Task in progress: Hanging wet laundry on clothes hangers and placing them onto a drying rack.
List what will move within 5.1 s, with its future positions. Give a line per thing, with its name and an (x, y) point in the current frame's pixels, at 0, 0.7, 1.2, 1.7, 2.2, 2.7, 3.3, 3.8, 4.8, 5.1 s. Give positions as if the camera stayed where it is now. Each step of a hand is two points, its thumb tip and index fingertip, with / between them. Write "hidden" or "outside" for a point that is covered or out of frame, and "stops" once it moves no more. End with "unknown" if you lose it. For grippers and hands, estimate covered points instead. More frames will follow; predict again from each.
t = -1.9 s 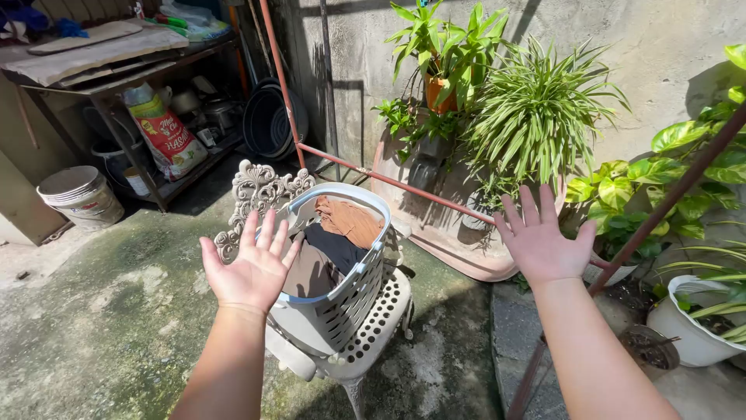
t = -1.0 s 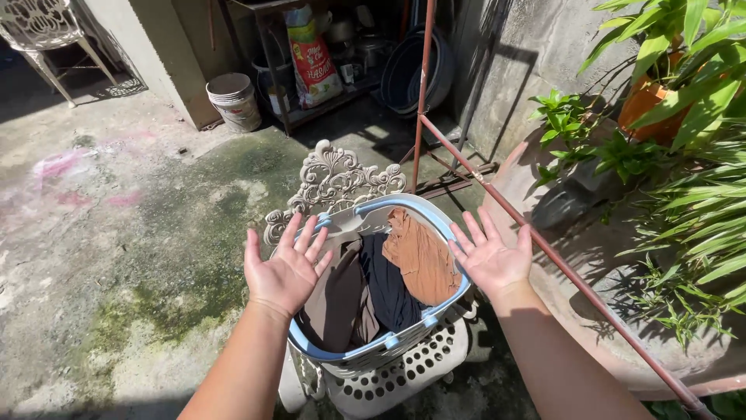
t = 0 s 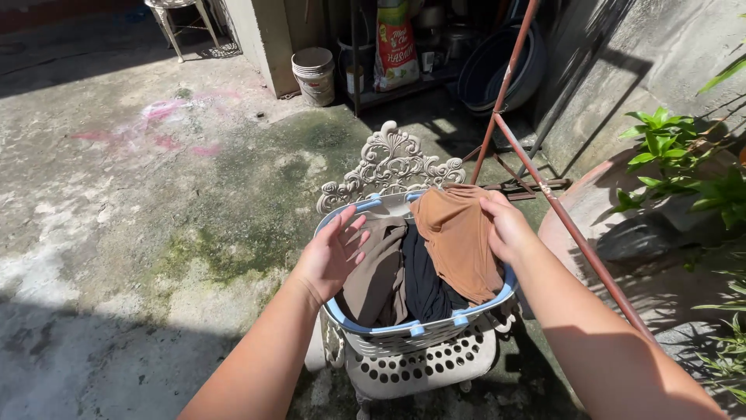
tan T-shirt: (458, 239) (570, 268) (596, 328) outside outside outside outside outside hidden outside
left hand: (339, 216)/(355, 207) (429, 118)/(434, 116) outside unknown
right hand: (482, 197)/(472, 191) outside outside (589, 412)/(743, 415) outside outside outside unknown

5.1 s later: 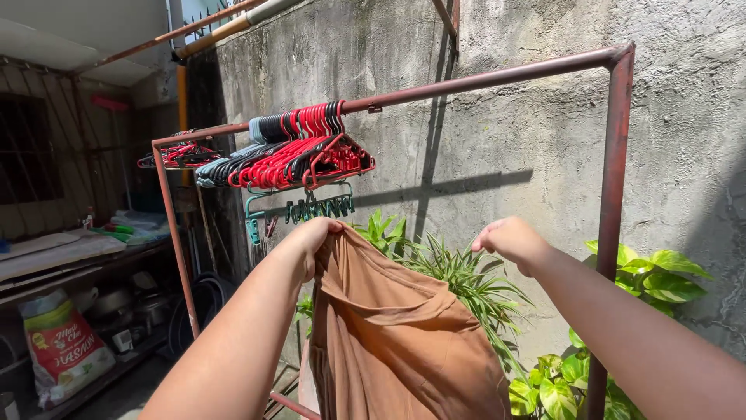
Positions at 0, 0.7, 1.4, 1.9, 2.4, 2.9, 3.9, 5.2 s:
tan T-shirt: (402, 344) (301, 288) (297, 287) (292, 287) (290, 285) (300, 295) (360, 400) outside
red plastic hanger: hidden hidden hidden hidden (322, 160) (317, 153) (393, 257) (425, 337)
faded red plastic hanger: (339, 160) (317, 171) (328, 170) stops
bunch of black hangers: (309, 160) (309, 160) (309, 160) (293, 164) (297, 175) stops
left hand: (338, 226)/(341, 236) (299, 211)/(313, 218) (289, 209)/(304, 215) (284, 205)/(298, 213) (279, 203)/(293, 212) (294, 207)/(306, 215) (361, 265)/(375, 275) (323, 305)/(325, 313)
right hand: (479, 242)/(477, 246) (333, 180)/(334, 183) (337, 187)/(343, 184) (322, 152)/(322, 140) (332, 167)/(336, 167) (330, 149)/(331, 150) (426, 307)/(430, 304) (479, 383)/(492, 385)

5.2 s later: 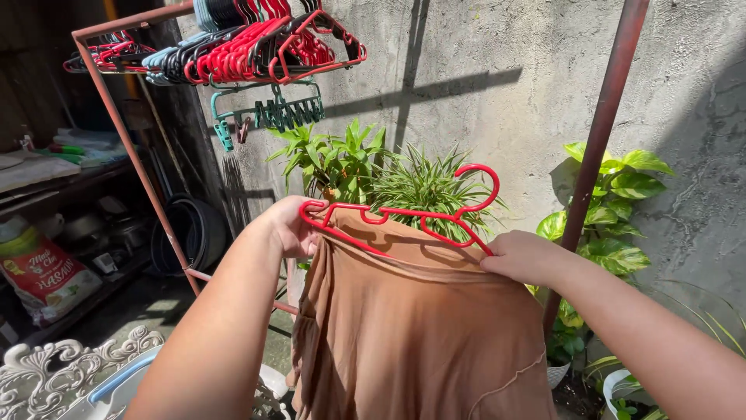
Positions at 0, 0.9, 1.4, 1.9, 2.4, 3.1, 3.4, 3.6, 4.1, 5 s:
tan T-shirt: (420, 327) (443, 325) (419, 309) (411, 307) (397, 296) (401, 268) (394, 244) (401, 241) (463, 209) (561, 132)
red plastic hanger: (431, 228) (422, 212) (408, 204) (394, 197) (379, 184) (374, 179) (374, 157) (388, 140) (458, 100) outside
left hand: (324, 201)/(328, 208) (327, 204)/(315, 210) (335, 156)/(342, 172) (347, 206)/(326, 222) (328, 191)/(316, 201) (322, 184)/(302, 201) (293, 173)/(278, 183) (309, 165)/(304, 168) (389, 117)/(384, 110) (440, 19)/(457, 9)
right hand: (483, 266)/(494, 267) (450, 222)/(455, 226) (427, 205)/(438, 211) (453, 163)/(448, 149) (483, 179)/(469, 183) (443, 200)/(438, 210) (448, 164)/(458, 171) (464, 149)/(472, 157) (532, 120)/(546, 124) outside

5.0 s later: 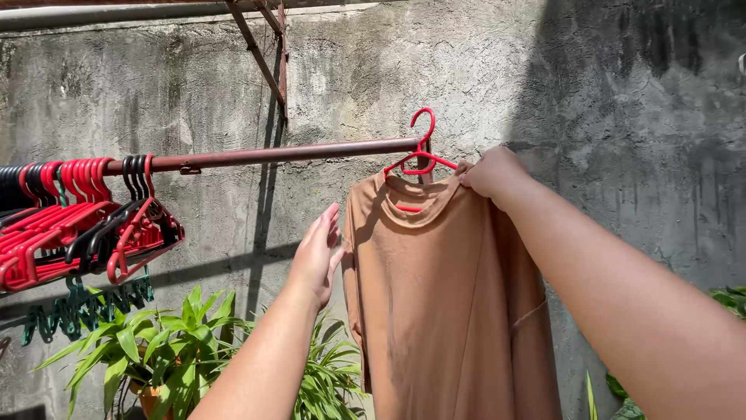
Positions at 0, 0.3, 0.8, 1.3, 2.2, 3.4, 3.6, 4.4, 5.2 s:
tan T-shirt: (443, 303) (440, 341) (434, 373) stops
red plastic hanger: (420, 165) (406, 189) (407, 190) hidden hidden hidden hidden hidden hidden
left hand: (326, 218)/(337, 208) (287, 242)/(315, 227) (99, 346)/(192, 280) unknown
right hand: (462, 181)/(477, 178) (430, 190)/(438, 174) (459, 254)/(407, 227) (294, 414)/(224, 400) outside outside outside outside (108, 353)/(62, 372)

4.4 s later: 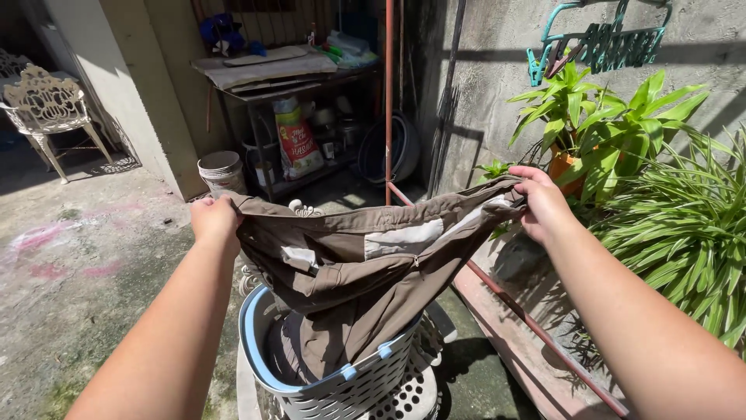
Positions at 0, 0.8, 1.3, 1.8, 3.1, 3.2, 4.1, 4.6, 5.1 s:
gray-brown trousers: (361, 274) (413, 203) (479, 147) (483, 131) (429, 194) (418, 204) (336, 252) (346, 262) (363, 290)
red plastic hanger: hidden hidden hidden outside outside outside (381, 188) (397, 168) (397, 200)
left hand: (227, 196)/(226, 201) (419, 157)/(421, 139) (492, 91)/(501, 55) (503, 67)/(512, 31) (437, 73)/(451, 36) (425, 80)/(439, 44) (241, 73)/(287, 50) (203, 160)/(240, 127) (262, 233)/(294, 210)
right hand: (518, 187)/(512, 169) (605, 90)/(559, 93) outside outside outside outside (400, 245)/(395, 243) (445, 199)/(442, 204) (435, 212)/(447, 219)

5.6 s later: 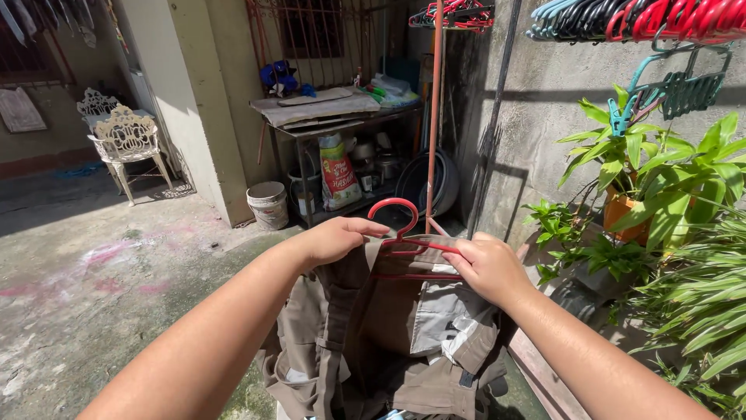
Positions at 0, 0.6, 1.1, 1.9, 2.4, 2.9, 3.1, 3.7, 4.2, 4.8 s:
gray-brown trousers: (385, 333) (395, 334) (384, 334) (370, 309) (372, 285) (429, 262) (440, 254) (680, 236) outside outside
red plastic hanger: (402, 249) (410, 266) (399, 286) (387, 215) (371, 176) (442, 150) (469, 137) outside outside outside
left hand: (360, 239)/(380, 224) (388, 240)/(378, 235) (375, 223)/(376, 225) (332, 220)/(310, 222) (326, 178)/(301, 187) (337, 194)/(314, 154) (341, 152)/(337, 154) (647, 43)/(594, 25) outside outside
right hand: (447, 257)/(460, 260) (448, 274)/(459, 280) (436, 297)/(441, 290) (465, 270)/(479, 236) (455, 201)/(449, 157) (525, 161)/(526, 170) (563, 150)/(558, 153) outside outside outside

